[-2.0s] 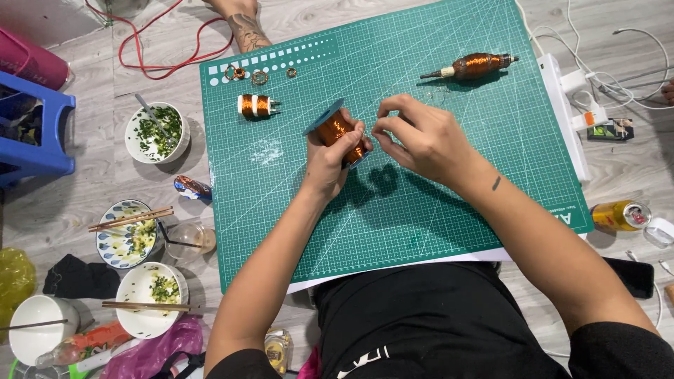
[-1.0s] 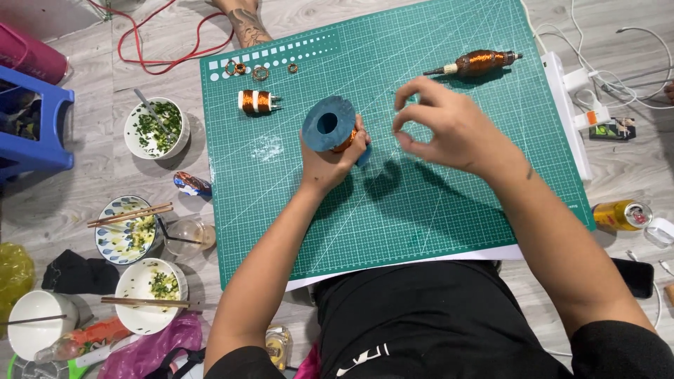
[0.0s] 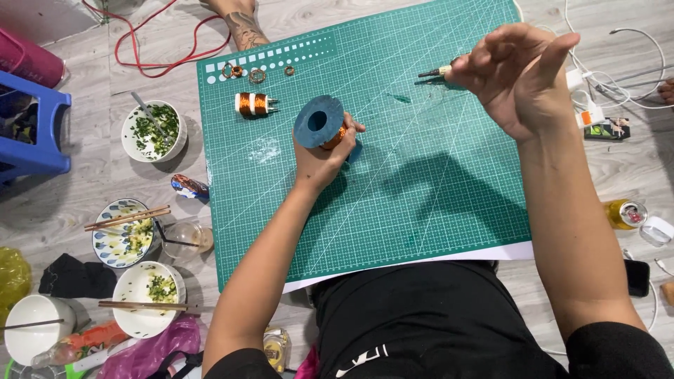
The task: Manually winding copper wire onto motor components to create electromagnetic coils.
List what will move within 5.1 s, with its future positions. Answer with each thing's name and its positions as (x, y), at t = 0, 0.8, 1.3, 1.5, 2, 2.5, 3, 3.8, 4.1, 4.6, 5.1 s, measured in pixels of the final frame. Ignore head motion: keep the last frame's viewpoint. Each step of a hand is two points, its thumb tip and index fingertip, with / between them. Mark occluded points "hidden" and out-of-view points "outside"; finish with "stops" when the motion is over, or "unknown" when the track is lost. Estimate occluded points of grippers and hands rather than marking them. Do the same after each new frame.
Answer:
left hand: (355, 132)/(349, 119) (357, 133)/(350, 117) (351, 119)/(345, 117) (358, 123)/(349, 123) (347, 117)/(333, 132) (355, 134)/(331, 116) (358, 130)/(340, 109) (355, 123)/(348, 116) (354, 120)/(351, 126) (355, 118)/(353, 121) (354, 116)/(353, 115)
right hand: (575, 44)/(498, 43) (537, 16)/outside (365, 136)/(356, 116) (367, 137)/(353, 121) (390, 107)/(385, 110) (382, 123)/(372, 125) (374, 125)/(369, 124) (377, 124)/(371, 124) (382, 115)/(374, 113) (369, 131)/(365, 132) (373, 121)/(359, 119)

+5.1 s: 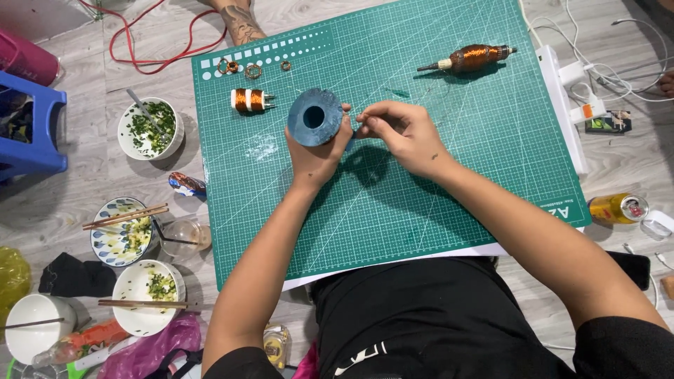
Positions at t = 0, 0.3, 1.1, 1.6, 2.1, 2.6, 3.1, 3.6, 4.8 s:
blue spool of copper wire: (317, 120) (319, 119) (298, 112) (293, 110) (261, 103) (207, 104) (237, 119) (315, 148) (329, 134)
left hand: (350, 113)/(348, 112) (348, 113)/(347, 112) (327, 107)/(326, 102) (323, 109)/(324, 108) (292, 102)/(281, 91) (240, 94)/(216, 82) (278, 112)/(247, 86) (352, 153)/(335, 133) (360, 134)/(358, 133)
right hand: (369, 118)/(355, 117) (372, 124)/(366, 126) (389, 113)/(365, 104) (377, 117)/(369, 119) (428, 76)/(430, 72) outside (527, 110)/(515, 93) (368, 162)/(357, 124) (376, 135)/(372, 130)

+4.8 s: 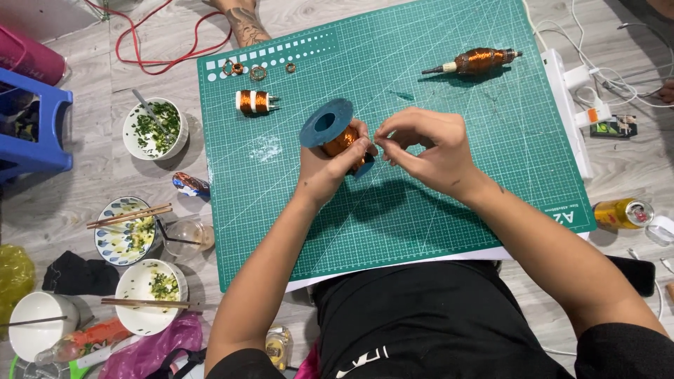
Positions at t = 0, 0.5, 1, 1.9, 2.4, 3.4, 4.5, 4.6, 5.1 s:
blue spool of copper wire: (336, 135) (341, 135) (339, 132) (325, 127) (335, 133) (341, 133) (356, 132) (352, 130) (352, 125)
left hand: (367, 136)/(366, 134) (368, 134)/(363, 138) (372, 126)/(372, 129) (356, 122)/(356, 126) (365, 128)/(354, 138) (373, 131)/(364, 136) (378, 132)/(354, 150) (379, 128)/(360, 144) (380, 135)/(376, 131)
right hand: (384, 137)/(380, 132) (389, 136)/(383, 130) (375, 136)/(373, 134) (378, 139)/(374, 132) (378, 139)/(373, 140) (377, 134)/(375, 110) (385, 146)/(384, 123) (389, 140)/(379, 114) (390, 129)/(380, 111)

